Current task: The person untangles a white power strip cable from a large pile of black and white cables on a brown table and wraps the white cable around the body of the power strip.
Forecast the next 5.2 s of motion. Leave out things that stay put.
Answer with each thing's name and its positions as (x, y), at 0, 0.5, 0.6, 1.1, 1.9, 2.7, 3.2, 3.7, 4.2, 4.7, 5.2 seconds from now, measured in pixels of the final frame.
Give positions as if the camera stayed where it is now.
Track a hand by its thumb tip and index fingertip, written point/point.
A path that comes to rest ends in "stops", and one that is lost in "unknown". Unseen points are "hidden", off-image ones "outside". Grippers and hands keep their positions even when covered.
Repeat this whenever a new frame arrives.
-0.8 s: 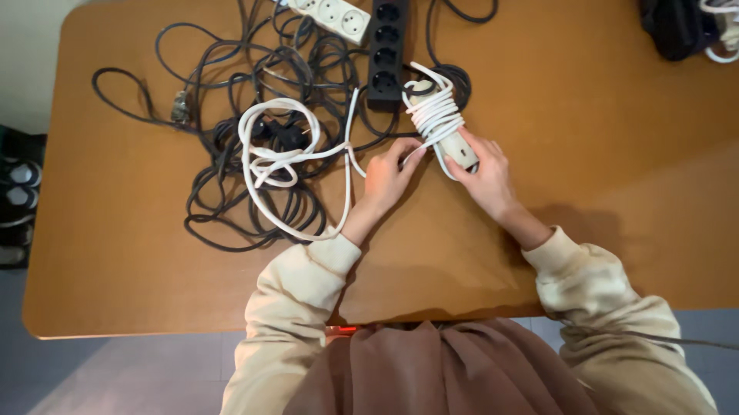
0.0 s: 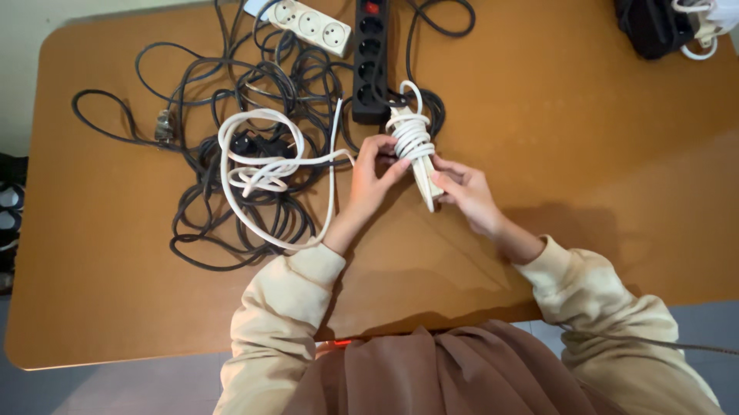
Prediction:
white power strip wrapped in its white cable: (415, 148) (420, 149) (422, 150) (424, 148) (428, 149) (425, 145) (426, 144) (427, 152) (428, 150) (433, 142) (435, 136)
left hand: (407, 162)/(394, 142) (417, 169)/(402, 144) (419, 170)/(405, 145) (424, 180)/(416, 169) (427, 172)/(406, 142) (427, 173)/(405, 130) (423, 175)/(404, 141) (422, 179)/(405, 143) (419, 174)/(406, 144) (426, 167)/(404, 177) (423, 165)/(410, 171)
right hand: (438, 176)/(433, 162) (425, 194)/(441, 156) (419, 202)/(443, 159) (437, 196)/(431, 167) (447, 196)/(434, 176) (425, 189)/(451, 157) (456, 188)/(442, 154) (434, 183)/(449, 159) (436, 180)/(452, 159) (457, 154)/(465, 134) (458, 150)/(462, 135)

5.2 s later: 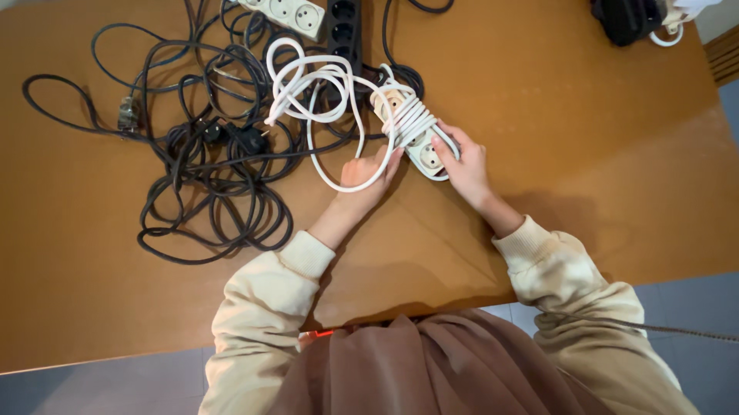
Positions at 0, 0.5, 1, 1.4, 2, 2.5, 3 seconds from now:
left hand: (401, 155)/(387, 161) (400, 157)/(385, 161) (397, 157)/(383, 157) (402, 159)/(390, 134) (408, 162)/(395, 136) (402, 157)/(406, 144) (404, 161)/(417, 148)
right hand: (435, 139)/(439, 124) (432, 144)/(438, 127) (429, 146)/(437, 131) (431, 147)/(437, 126) (436, 146)/(442, 128) (436, 147)/(450, 120) (407, 179)/(430, 135)

